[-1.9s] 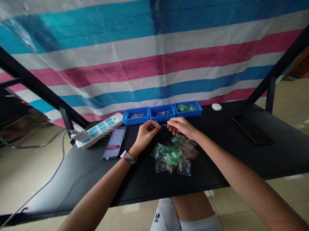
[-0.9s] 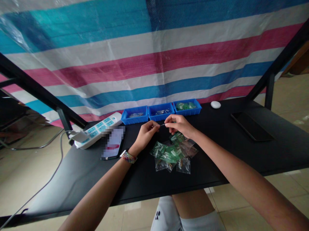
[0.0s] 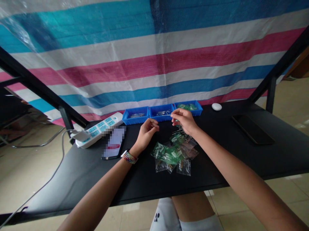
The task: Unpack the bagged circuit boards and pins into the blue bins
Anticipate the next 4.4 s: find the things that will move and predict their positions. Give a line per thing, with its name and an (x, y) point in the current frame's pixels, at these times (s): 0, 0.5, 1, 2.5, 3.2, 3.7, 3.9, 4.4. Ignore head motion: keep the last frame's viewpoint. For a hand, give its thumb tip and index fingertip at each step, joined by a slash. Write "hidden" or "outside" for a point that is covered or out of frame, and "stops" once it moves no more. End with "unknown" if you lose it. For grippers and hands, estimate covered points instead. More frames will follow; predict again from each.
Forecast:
left hand: (159, 127)/(157, 124) (159, 128)/(159, 127) (160, 129)/(160, 127) (163, 128)/(158, 129) (157, 126)/(157, 132) (161, 126)/(158, 130) (162, 127)/(159, 129) (160, 127)/(159, 128)
right hand: (170, 115)/(173, 115) (180, 122)/(179, 123) (188, 127)/(185, 128) (167, 122)/(169, 127) (164, 130)/(167, 128) (164, 130)/(167, 127) (165, 128)/(167, 125) (166, 125)/(169, 124)

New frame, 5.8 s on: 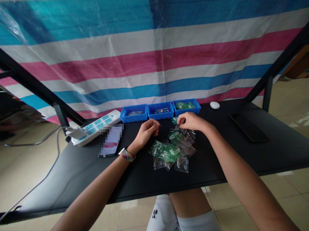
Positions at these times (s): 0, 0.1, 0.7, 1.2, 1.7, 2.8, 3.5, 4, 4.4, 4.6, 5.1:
thin metal pin: hidden hidden hidden (167, 127) (162, 128) (161, 123) (161, 124) (162, 123) (174, 106) hidden hidden
left hand: (159, 126)/(159, 126) (159, 126)/(159, 126) (159, 126)/(160, 127) (159, 124)/(160, 128) (160, 125)/(159, 132) (153, 120)/(156, 125) (158, 123)/(156, 128) (160, 125)/(157, 124) stops
right hand: (182, 127)/(179, 126) (183, 127)/(180, 127) (182, 128)/(180, 129) (171, 127)/(170, 127) (162, 128)/(166, 126) (164, 123)/(167, 124) (163, 124)/(165, 122) (164, 122)/(167, 122) (176, 106)/(178, 108) (173, 108)/(172, 108) (173, 124)/(171, 125)

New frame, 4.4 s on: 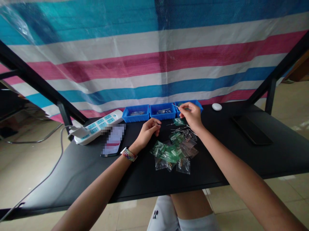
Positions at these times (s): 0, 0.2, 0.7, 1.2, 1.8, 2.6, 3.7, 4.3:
thin metal pin: (170, 124) (170, 124) (170, 124) (165, 125) (163, 126) (164, 123) hidden hidden
right hand: (178, 107)/(181, 109) (175, 109)/(174, 109) (175, 125)/(173, 126) (171, 125)/(170, 125) (167, 125)/(167, 127) (166, 121)/(169, 125) (175, 129)/(174, 130) (172, 128)/(170, 128)

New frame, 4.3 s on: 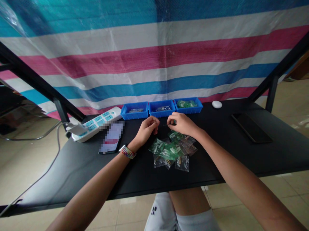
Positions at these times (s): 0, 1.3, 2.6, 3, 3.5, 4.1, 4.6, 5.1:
thin metal pin: hidden hidden hidden hidden hidden (190, 122) (171, 117) (162, 126)
left hand: (160, 123)/(159, 124) (160, 122)/(158, 122) (160, 123)/(158, 123) (161, 123)/(157, 122) (159, 123)/(157, 123) (160, 124)/(158, 124) (153, 115)/(157, 128) (161, 121)/(158, 130)
right hand: (171, 126)/(169, 126) (165, 119)/(167, 124) (165, 119)/(167, 120) (165, 121)/(167, 121) (176, 110)/(176, 113) (194, 123)/(192, 123) (171, 120)/(172, 119) (166, 127)/(167, 127)

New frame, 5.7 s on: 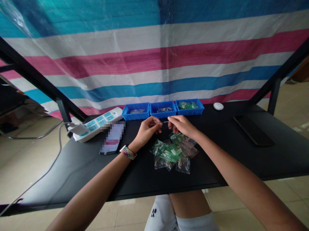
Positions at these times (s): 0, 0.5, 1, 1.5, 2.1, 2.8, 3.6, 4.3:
thin metal pin: (165, 122) (162, 123) (163, 123) (164, 122) (175, 110) hidden hidden hidden
left hand: (164, 124)/(159, 124) (156, 117)/(158, 125) (161, 122)/(157, 128) (163, 123)/(159, 126) (161, 123)/(159, 125) (162, 124)/(160, 126) (162, 123)/(163, 132) (163, 126)/(160, 128)
right hand: (167, 118)/(169, 127) (165, 124)/(167, 126) (165, 124)/(167, 122) (165, 121)/(168, 126) (177, 108)/(177, 112) (189, 127)/(187, 127) (166, 123)/(168, 122) (166, 120)/(171, 127)

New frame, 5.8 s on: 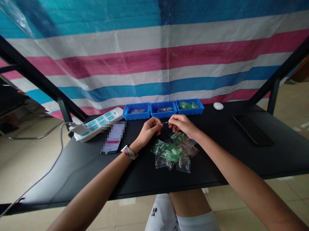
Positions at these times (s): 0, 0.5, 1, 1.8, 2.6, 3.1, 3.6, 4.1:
thin metal pin: (165, 123) (175, 108) hidden hidden hidden hidden hidden hidden
left hand: (164, 125)/(160, 125) (163, 125)/(161, 126) (162, 125)/(161, 126) (161, 122)/(162, 127) (163, 125)/(158, 125) (156, 119)/(157, 128) (160, 122)/(157, 126) (163, 124)/(158, 124)
right hand: (168, 121)/(170, 124) (177, 107)/(176, 110) (176, 131)/(172, 132) (164, 121)/(165, 121) (165, 119)/(167, 126) (164, 124)/(165, 123) (166, 122)/(166, 119) (166, 120)/(167, 125)

